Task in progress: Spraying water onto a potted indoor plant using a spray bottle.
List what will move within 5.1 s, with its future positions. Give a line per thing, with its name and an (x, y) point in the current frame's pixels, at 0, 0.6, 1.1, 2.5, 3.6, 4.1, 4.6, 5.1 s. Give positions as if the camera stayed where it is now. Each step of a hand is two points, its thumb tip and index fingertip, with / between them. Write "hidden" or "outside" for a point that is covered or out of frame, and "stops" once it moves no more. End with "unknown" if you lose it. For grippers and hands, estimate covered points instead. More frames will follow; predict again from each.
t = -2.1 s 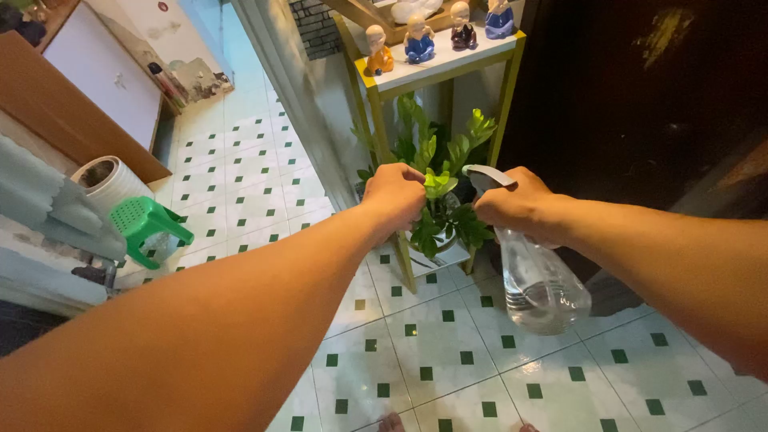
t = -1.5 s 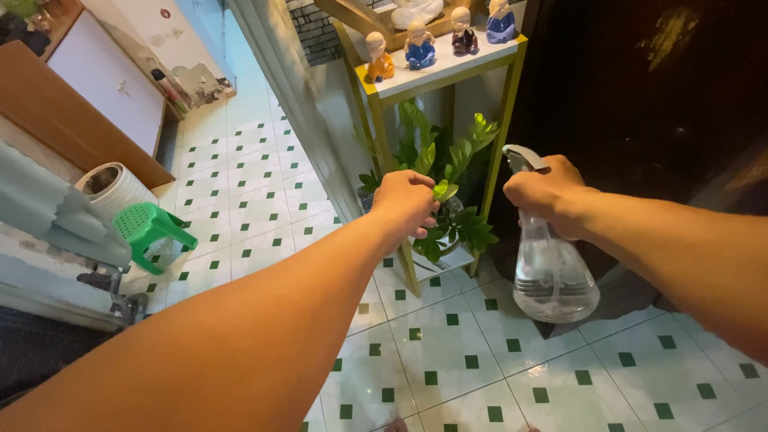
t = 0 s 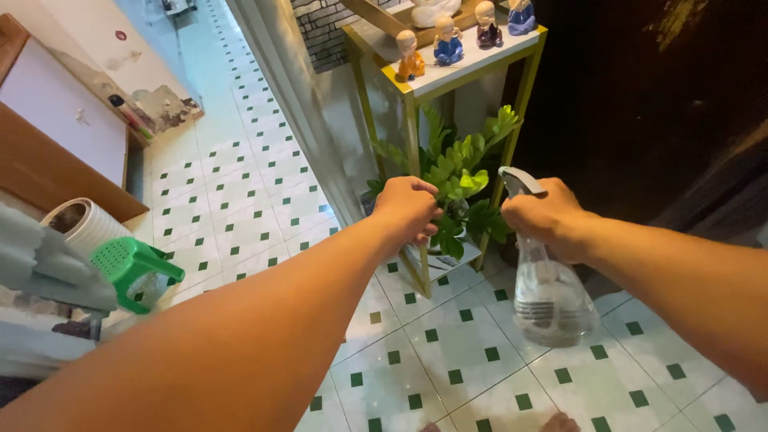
clear spray bottle with grey trigger head: (544, 274) (507, 282) (463, 292) (379, 271) (343, 290) (381, 281) (389, 268) (392, 277)
left hand: (426, 203)/(435, 193) (395, 204)/(409, 191) (366, 197)/(387, 191) (358, 169)/(378, 176) (367, 195)/(385, 201) (388, 212)/(403, 208) (405, 240)/(415, 239) (403, 251)/(416, 248)
right hand: (512, 213)/(515, 218) (481, 225)/(488, 228) (462, 228)/(470, 235) (396, 208)/(401, 220) (369, 243)/(374, 243) (402, 239)/(409, 236) stops

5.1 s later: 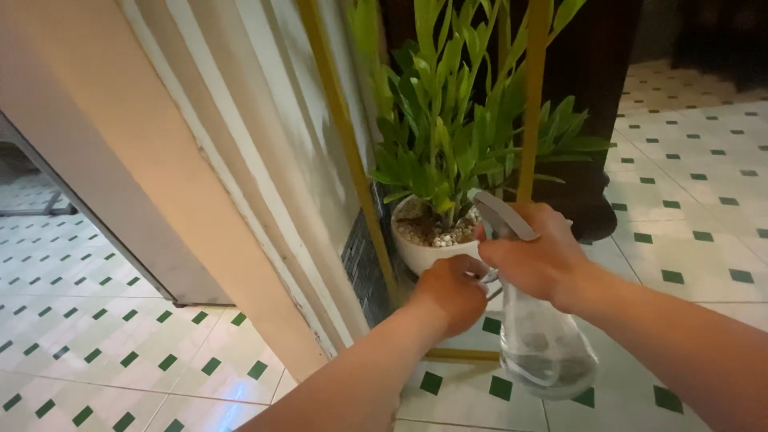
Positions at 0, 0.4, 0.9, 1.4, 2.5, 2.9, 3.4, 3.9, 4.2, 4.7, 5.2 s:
clear spray bottle with grey trigger head: (535, 314) (542, 316) (553, 310) (549, 322) (533, 317) (525, 312) (526, 313) (530, 312) (534, 312) (537, 316) (523, 307)
left hand: (478, 287)/(481, 274) (495, 297)/(502, 289) (430, 232)/(443, 240) (426, 233)/(437, 238) (424, 240)/(428, 232) (429, 204)/(439, 213) (433, 236)/(436, 219) (426, 243)/(431, 224) (446, 223)/(445, 234) (445, 236)/(446, 239) (443, 256)/(448, 259)
right hand: (486, 248)/(483, 241) (488, 253)/(486, 247) (502, 247)/(499, 239) (489, 271)/(483, 266) (486, 268)/(478, 260) (481, 262)/(473, 255) (479, 262)/(474, 255) (483, 260)/(475, 254) (484, 262)/(478, 255) (485, 266)/(478, 261) (485, 257)/(481, 250)

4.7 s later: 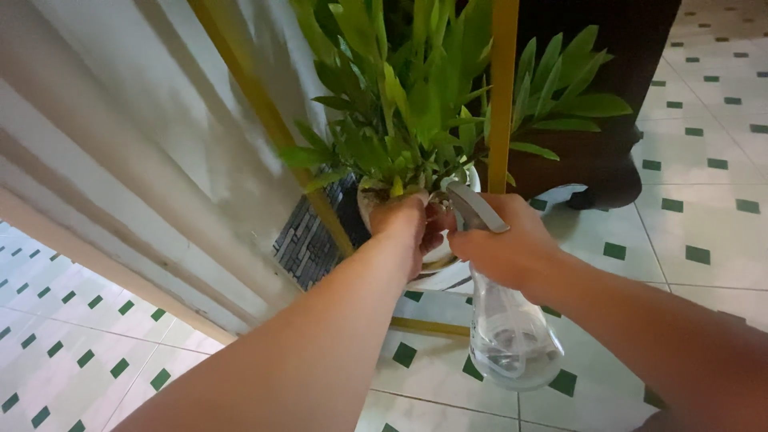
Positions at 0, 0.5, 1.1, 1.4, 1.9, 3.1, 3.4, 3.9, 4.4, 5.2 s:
clear spray bottle with grey trigger head: (506, 304) (489, 294) (485, 259) (440, 247) (435, 236) (415, 261) (402, 262) (402, 269) (397, 270) (387, 225)
left hand: (427, 196)/(430, 199) (419, 219)/(427, 222) (501, 281)/(481, 190) (467, 230)/(477, 219) (467, 172)/(424, 146) (442, 140)/(441, 152) (424, 147)/(422, 151) (420, 158)/(420, 159) (406, 141)/(410, 145) (391, 69)/(393, 97)
right hand: (453, 240)/(450, 233) (450, 231)/(450, 221) (454, 166)/(459, 161) (386, 211)/(403, 124) (404, 209)/(390, 260) (404, 262)/(381, 268) (418, 182)/(409, 168) outside/(522, 42) outside/(524, 33) (530, 29)/(527, 74)

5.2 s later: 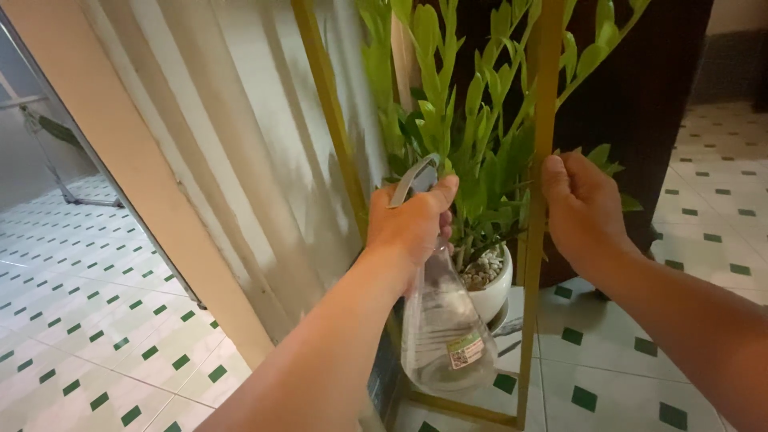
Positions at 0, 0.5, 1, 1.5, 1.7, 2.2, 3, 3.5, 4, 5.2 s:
clear spray bottle with grey trigger head: (440, 293) (436, 292) (430, 323) (420, 302) (421, 292) (418, 246) (418, 267) (425, 294) (433, 327) (447, 390)
left hand: (453, 179)/(451, 197) (448, 178)/(444, 198) (442, 213)/(442, 229) (400, 182)/(401, 198) (383, 174)/(385, 189) (386, 134)/(390, 146) (400, 150)/(396, 167) (437, 177)/(440, 195) (453, 210)/(452, 227) (424, 281)/(435, 297)
right hand: (550, 161)/(549, 189) (545, 165)/(549, 196) (544, 166)/(543, 196) (544, 162)/(547, 195) (544, 165)/(544, 196) (545, 164)/(542, 195) (544, 174)/(544, 204) (545, 171)/(547, 197) (549, 166)/(542, 195) (550, 272)/(541, 253)

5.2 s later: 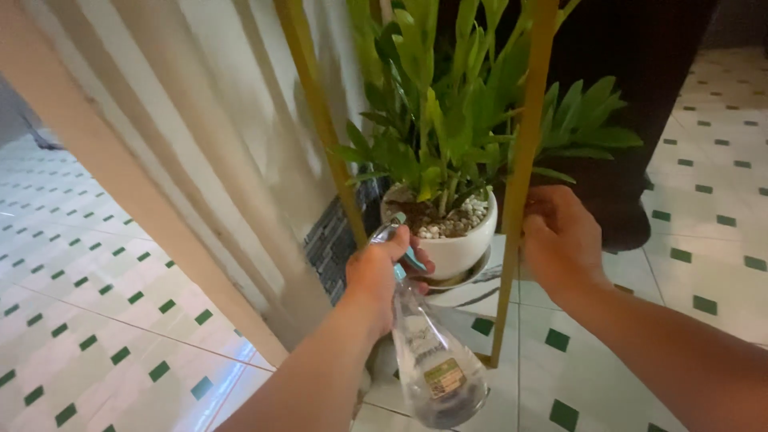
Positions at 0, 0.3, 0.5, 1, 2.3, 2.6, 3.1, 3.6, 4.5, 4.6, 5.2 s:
clear spray bottle with grey trigger head: (424, 334) (429, 319) (424, 315) (422, 317) (354, 309) (372, 304) (440, 285) (498, 293) (541, 298) (558, 292) (643, 317)
left hand: (403, 226)/(414, 243) (402, 223)/(417, 239) (402, 221)/(412, 234) (402, 226)/(408, 241) (360, 187)/(338, 203) (389, 197)/(377, 203) (494, 210)/(452, 215) (437, 260)/(441, 282) (537, 289)/(556, 314) (548, 291)/(564, 314) (590, 300)/(581, 311)
right hand: (537, 215)/(529, 196) (535, 218)/(525, 201) (534, 219)/(524, 201) (532, 223)/(522, 209) (454, 219)/(449, 213) (419, 263)/(397, 214) (403, 292)/(405, 232) (479, 222)/(477, 198) (517, 220)/(513, 218) (537, 210)/(525, 198) (619, 239)/(601, 229)

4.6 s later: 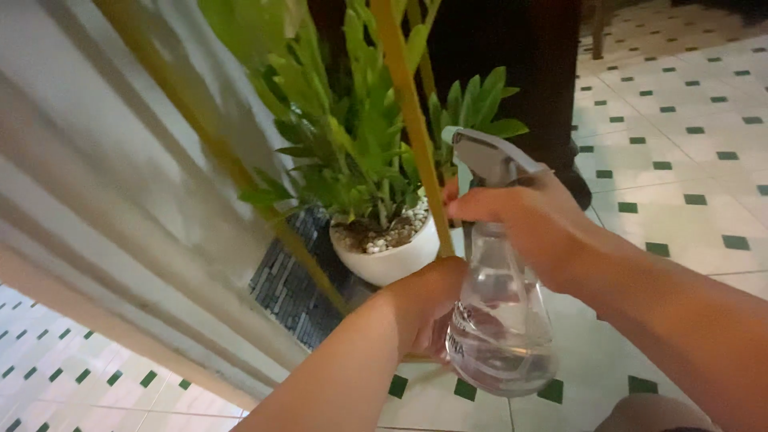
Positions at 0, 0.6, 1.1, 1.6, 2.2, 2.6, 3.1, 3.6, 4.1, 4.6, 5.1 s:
clear spray bottle with grey trigger head: (496, 278) (580, 282) (606, 289) (595, 289) (596, 269) (598, 237) (610, 223) (594, 199) (575, 235) (587, 238) (600, 258)
left hand: (498, 273)/(517, 291) (542, 271)/(538, 281) (477, 145)/(499, 172) (504, 188)/(507, 180) (510, 186)/(508, 180) (514, 259)/(522, 258) (555, 254)/(562, 260) (540, 249)/(551, 256) (505, 260)/(513, 263) (505, 260)/(509, 267) (506, 268)/(515, 276)
right hand: (460, 203)/(450, 193) (546, 212)/(531, 205) (572, 241)/(565, 235) (571, 236)/(546, 210) (572, 216)/(556, 209) (581, 202)/(564, 195) (583, 178)/(567, 165) (569, 159)/(540, 152) (557, 213)/(540, 206) (553, 205)/(536, 197) (567, 213)/(550, 203)

